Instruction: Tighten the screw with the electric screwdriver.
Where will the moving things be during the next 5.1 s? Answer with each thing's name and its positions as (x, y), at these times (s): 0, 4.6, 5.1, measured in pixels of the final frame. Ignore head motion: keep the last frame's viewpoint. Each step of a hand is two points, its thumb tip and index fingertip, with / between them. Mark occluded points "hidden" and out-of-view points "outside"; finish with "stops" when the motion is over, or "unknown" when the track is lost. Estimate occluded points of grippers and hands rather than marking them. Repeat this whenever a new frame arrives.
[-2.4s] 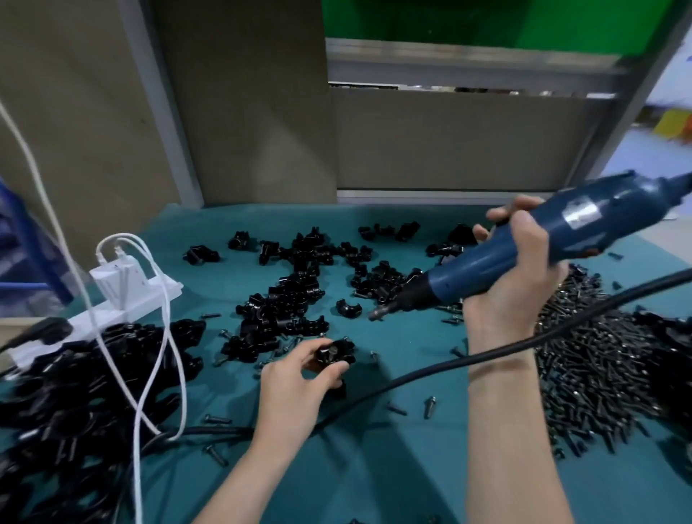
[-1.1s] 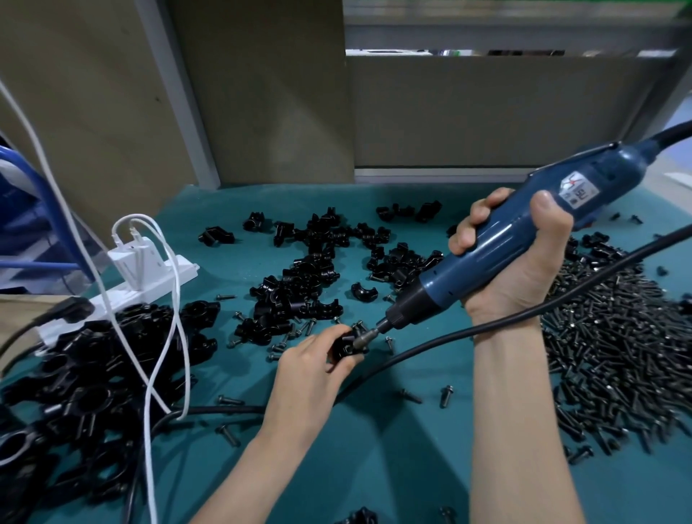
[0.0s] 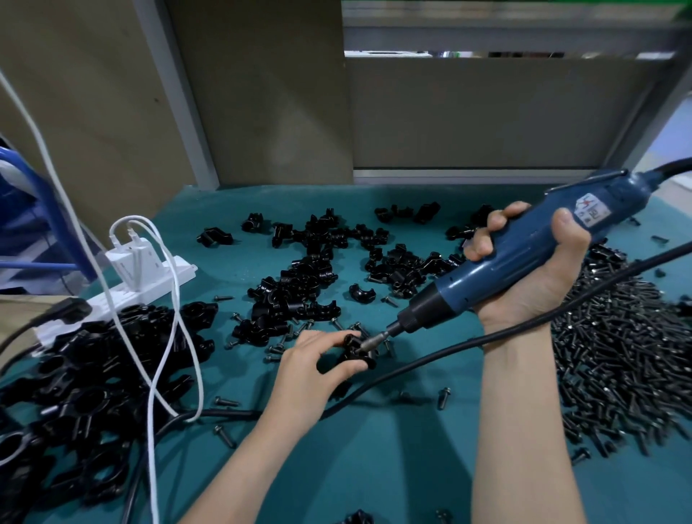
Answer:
left hand: (369, 362)/(367, 333) (363, 379)/(387, 354) (365, 379)/(381, 350)

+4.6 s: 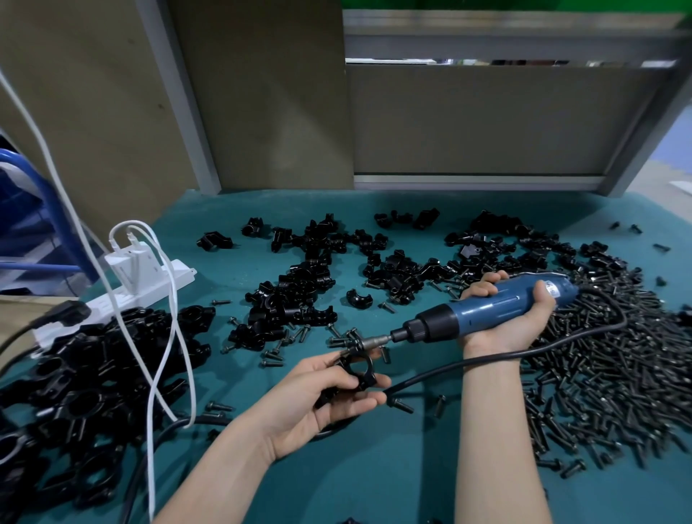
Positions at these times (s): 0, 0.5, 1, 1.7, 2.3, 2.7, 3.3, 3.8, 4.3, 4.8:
blue electric screwdriver: hidden hidden (491, 304) (491, 300) (496, 299) (486, 297) (488, 291) (488, 286) (484, 285) (491, 281)
black ring clamp assembly: (351, 370) (354, 370) (350, 367) (348, 370) (347, 371) (343, 374) (342, 372) (340, 372) (338, 374) (345, 385)
left hand: (357, 385)/(381, 361) (358, 386)/(375, 357) (376, 374)/(374, 364) (382, 395)/(372, 378) (374, 394)/(362, 377) (375, 392)/(374, 371) (381, 380)/(349, 382) (378, 377)/(361, 364) (366, 378)/(352, 382) (374, 389)/(352, 390)

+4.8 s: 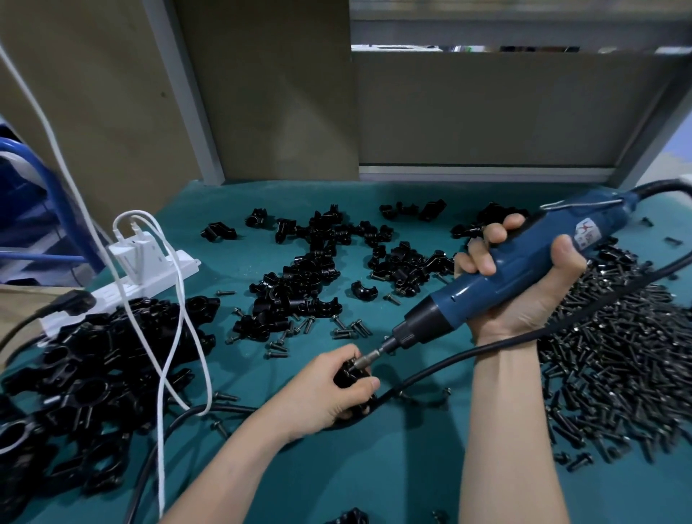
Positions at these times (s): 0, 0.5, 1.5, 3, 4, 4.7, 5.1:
blue electric screwdriver: (502, 272) (504, 283) (511, 297) (496, 303) (502, 303) (494, 302) (495, 303)
black ring clamp assembly: (350, 377) (351, 381) (360, 393) (358, 374) (355, 377) stops
left hand: (379, 381)/(358, 382) (388, 394)/(378, 388) (381, 378)/(386, 384) (397, 384)/(386, 376) (389, 392)/(388, 384) (389, 394)/(376, 388) (385, 394)/(379, 394)
right hand: (559, 236)/(502, 222) (570, 251)/(517, 233) (585, 266)/(540, 247) (554, 265)/(519, 256) (568, 268)/(525, 250) (553, 263)/(513, 248) (555, 264)/(514, 249)

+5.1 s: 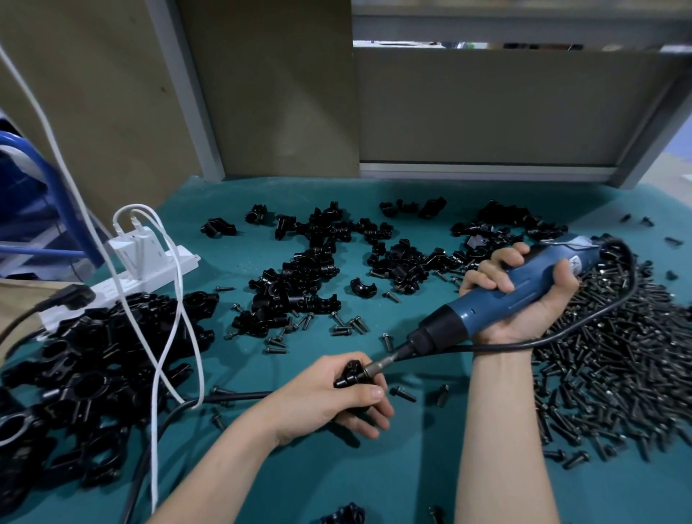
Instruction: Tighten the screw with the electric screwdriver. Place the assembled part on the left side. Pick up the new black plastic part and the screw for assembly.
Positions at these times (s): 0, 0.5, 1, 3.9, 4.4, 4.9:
blue electric screwdriver: (493, 300) (511, 300) (501, 317) hidden hidden (431, 309)
black ring clamp assembly: (351, 377) (362, 432) (354, 394) hidden hidden hidden
black plastic clamp body: hidden hidden hidden (504, 214) (496, 215) (487, 142)
left hand: (382, 390)/(377, 390) (397, 404)/(397, 412) (362, 338)/(402, 382) (497, 218)/(499, 199) (492, 212)/(484, 197) (495, 129)/(498, 121)
right hand: (554, 262)/(513, 247) (551, 248)/(516, 239) (555, 273)/(528, 262) unknown

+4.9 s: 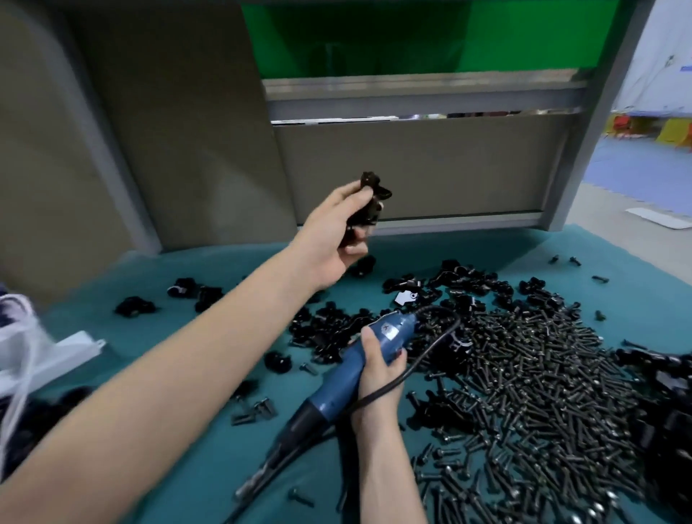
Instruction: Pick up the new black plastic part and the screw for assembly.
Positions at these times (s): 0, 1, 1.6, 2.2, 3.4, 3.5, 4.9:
blue electric screwdriver: (341, 384) (322, 406) stops
black plastic clamp body: (365, 207) (266, 490) (293, 483) (288, 485) (321, 517) (326, 512) outside
black plastic clamp half: (374, 188) (337, 483) (326, 521) (312, 508) (345, 510) (349, 505) (353, 520)
left hand: (370, 194)/(371, 187) (258, 466)/(289, 441) (281, 506)/(302, 450) outside/(301, 454) outside/(323, 466) outside/(331, 491) outside/(336, 517)
right hand: (356, 326)/(372, 332) (324, 460)/(327, 442) (307, 510)/(321, 481) (310, 512)/(312, 477) outside/(327, 498) outside/(331, 495) (407, 475)/(401, 454)

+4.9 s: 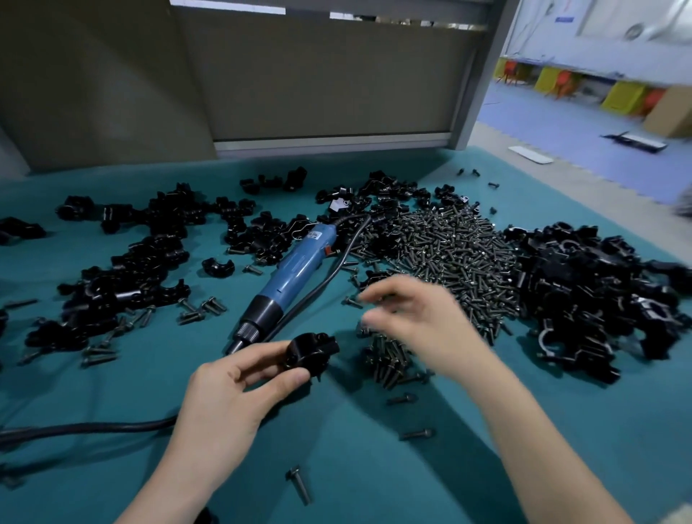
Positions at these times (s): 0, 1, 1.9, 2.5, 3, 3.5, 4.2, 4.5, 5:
black plastic clamp body: (307, 354) (312, 358) (306, 366) (304, 362) (299, 372) (286, 365) (273, 374) (283, 376) (282, 376)
black plastic clamp half: (323, 348) (328, 353) (329, 354) (337, 354) (334, 349) (337, 333) (309, 360) (308, 362) (314, 365)
dark metal screw: hidden hidden (298, 347) (307, 343) (315, 339) hidden hidden hidden hidden
left hand: (311, 380)/(309, 345) (313, 381)/(310, 348) (314, 383)/(314, 360) (318, 385)/(318, 360) (317, 370)/(309, 343) (333, 364)/(313, 342) (315, 368)/(311, 338) (327, 376)/(313, 330) (329, 378)/(314, 337)
right hand: (361, 319)/(356, 301) (457, 271)/(444, 275) (298, 354)/(288, 343) (292, 363)/(306, 360) (319, 319)/(328, 332) (334, 305)/(336, 320) (312, 333)/(303, 342) (321, 338)/(319, 355) (318, 358)/(312, 361)

